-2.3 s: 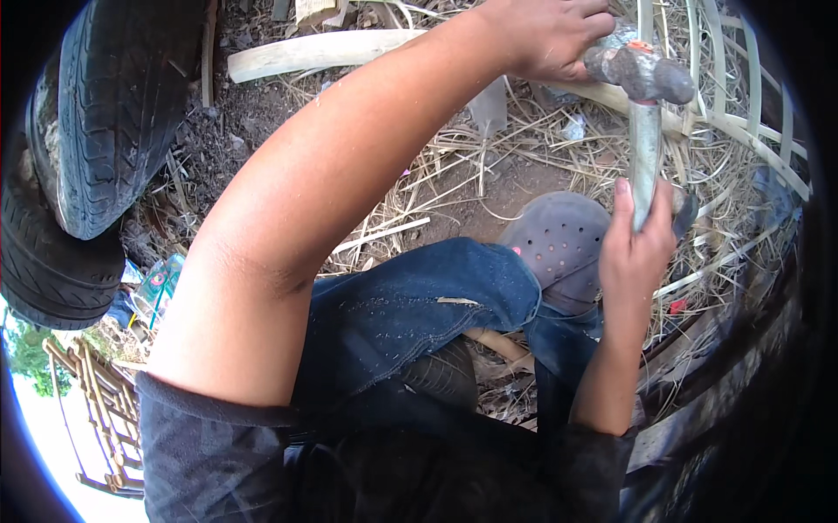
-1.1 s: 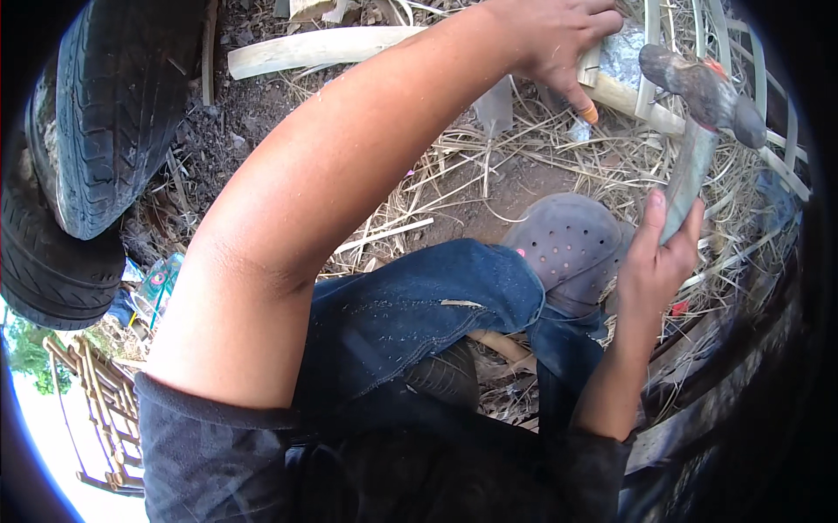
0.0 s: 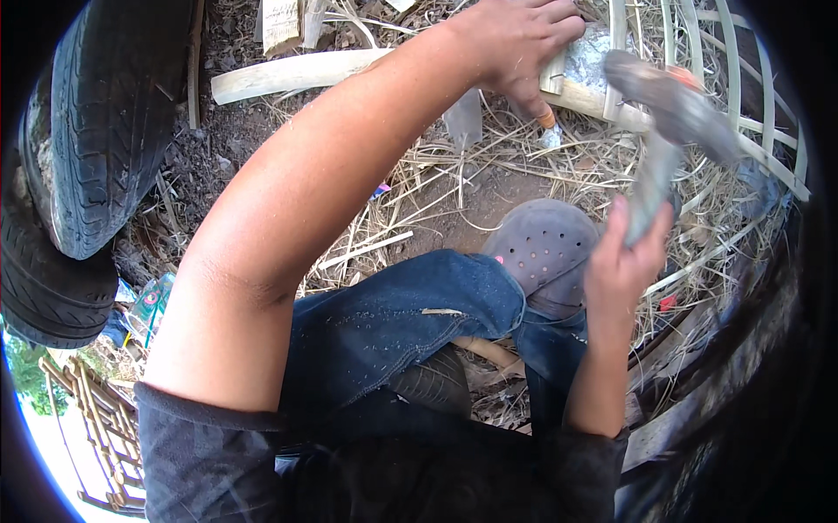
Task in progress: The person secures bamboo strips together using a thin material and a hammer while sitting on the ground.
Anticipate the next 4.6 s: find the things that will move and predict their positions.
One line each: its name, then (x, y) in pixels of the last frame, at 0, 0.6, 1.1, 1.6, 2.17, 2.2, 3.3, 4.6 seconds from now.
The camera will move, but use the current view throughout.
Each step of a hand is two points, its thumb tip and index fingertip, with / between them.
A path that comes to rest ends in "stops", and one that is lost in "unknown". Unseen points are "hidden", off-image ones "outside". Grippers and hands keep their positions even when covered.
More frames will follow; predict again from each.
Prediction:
metal hammer with pale handle: (661, 154) (617, 137) (641, 146) (637, 146) (633, 139) (626, 137) (639, 145) (654, 147)
left hand: (548, 117)/(577, 16) (543, 114)/(571, 17) (565, 100)/(571, 18) (575, 89)/(567, 26) (566, 80)/(571, 26) (565, 78)/(571, 24) (567, 79)/(573, 23) (573, 79)/(579, 21)
right hand: (611, 192)/(622, 186) (610, 194)/(620, 191) (610, 192)/(616, 191) (611, 191)/(614, 196) (607, 186)/(611, 190) (605, 184)/(610, 188) (607, 195)/(611, 201) (610, 193)/(619, 191)

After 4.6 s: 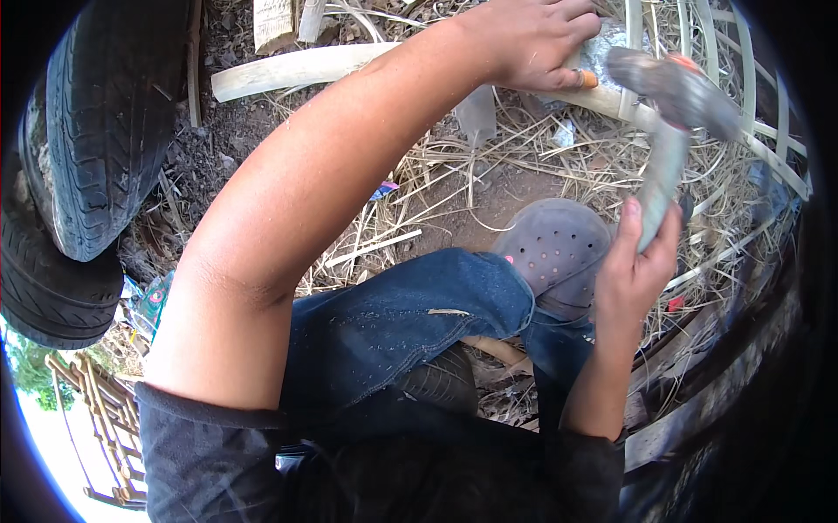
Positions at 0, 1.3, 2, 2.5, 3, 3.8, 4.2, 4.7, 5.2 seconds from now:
metal hammer with pale handle: (669, 149) (660, 151) (680, 153) (676, 150) (705, 172) (638, 141) (656, 146) (649, 144) (634, 136)
right hand: (623, 195)/(632, 193) (626, 191)/(636, 188) (634, 190)/(639, 189) (632, 191)/(641, 192) (636, 195)/(646, 192) (620, 191)/(628, 192) (622, 191)/(620, 194) (641, 198)/(617, 209) (650, 187)/(625, 206)

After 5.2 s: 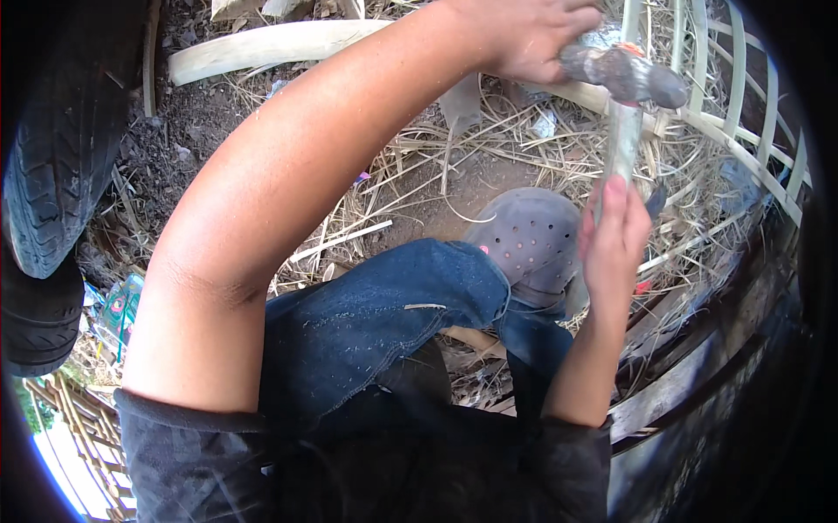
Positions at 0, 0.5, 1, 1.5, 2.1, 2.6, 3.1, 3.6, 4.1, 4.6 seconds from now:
metal hammer with pale handle: (625, 133) (671, 150) (698, 167) (690, 160) (633, 125) (635, 135) (662, 144) (679, 154) (714, 164) (751, 280)
left hand: (583, 67)/(587, 9) (586, 70)/(591, 10) (590, 69)/(595, 7) (583, 63)/(594, 7) (582, 67)/(592, 6) (581, 63)/(588, 3) (590, 67)/(591, 7) (591, 67)/(600, 4) (591, 70)/(590, 2) (497, 136)/(615, 53)
right hand: (638, 184)/(610, 201) (654, 187)/(614, 203) (654, 188)/(615, 201) (652, 192)/(618, 196) (639, 180)/(608, 200) (623, 184)/(601, 205) (657, 200)/(620, 213) (640, 195)/(615, 204) (698, 214)/(654, 211) (733, 315)/(700, 307)

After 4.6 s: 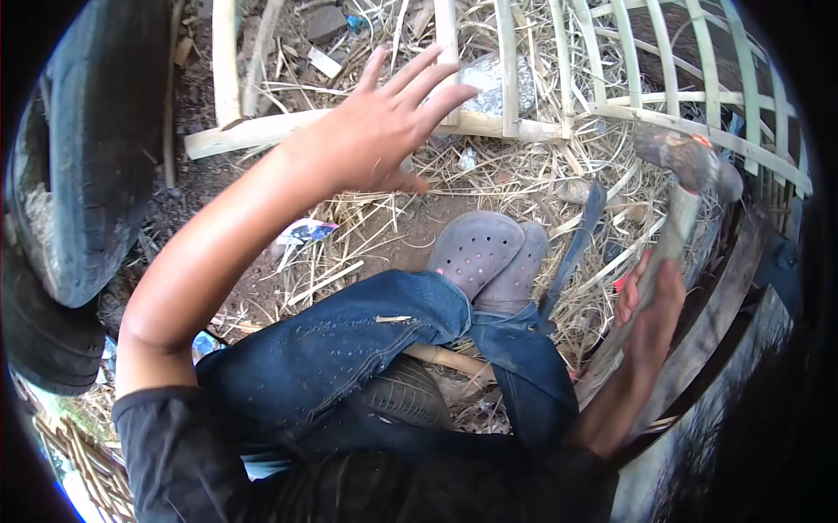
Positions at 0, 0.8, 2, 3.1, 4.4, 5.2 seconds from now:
metal hammer with pale handle: (681, 216) (565, 240) (510, 151) (531, 174) (510, 156) (518, 154)
left hand: (413, 176)/(472, 85) (406, 313)/(388, 248) (417, 130)/(408, 97) (470, 130)/(472, 48) (465, 103)/(469, 51) (463, 110)/(467, 45)
right hand: (671, 254)/(639, 263) (548, 258)/(532, 276) (502, 170)/(494, 197) (521, 192)/(508, 217) (501, 183)/(493, 203) (508, 180)/(501, 201)

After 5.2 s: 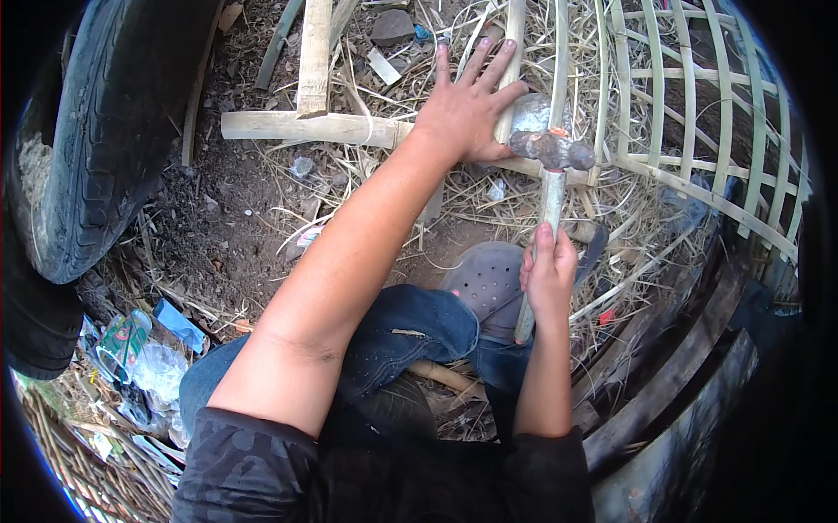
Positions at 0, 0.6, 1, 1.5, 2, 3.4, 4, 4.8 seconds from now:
metal hammer with pale handle: (553, 199) (551, 198) (566, 195) (568, 191) (567, 185) (574, 186) stops
left hand: (505, 145)/(522, 85) (510, 144)/(520, 86) (516, 146)/(524, 86) (517, 146)/(523, 85) (521, 148)/(526, 85) stops
right hand: (542, 221)/(529, 238) (545, 220)/(534, 236) (555, 220)/(537, 235) (556, 217)/(539, 235) (559, 213)/(544, 236) (568, 212)/(552, 239) stops

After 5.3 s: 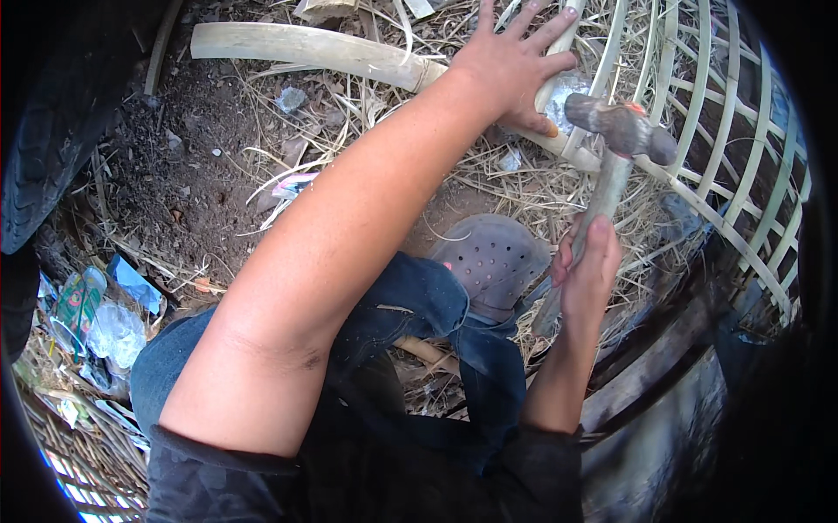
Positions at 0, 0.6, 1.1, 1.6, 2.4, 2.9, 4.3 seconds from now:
metal hammer with pale handle: (610, 183) (588, 187) (613, 194) (596, 178) (612, 187) (609, 185) (586, 172)
left hand: (545, 126)/(571, 54) (537, 126)/(564, 48) (534, 118)/(565, 61) (535, 132)/(568, 65) (546, 137)/(578, 70) (539, 127)/(569, 62) (542, 129)/(575, 62)

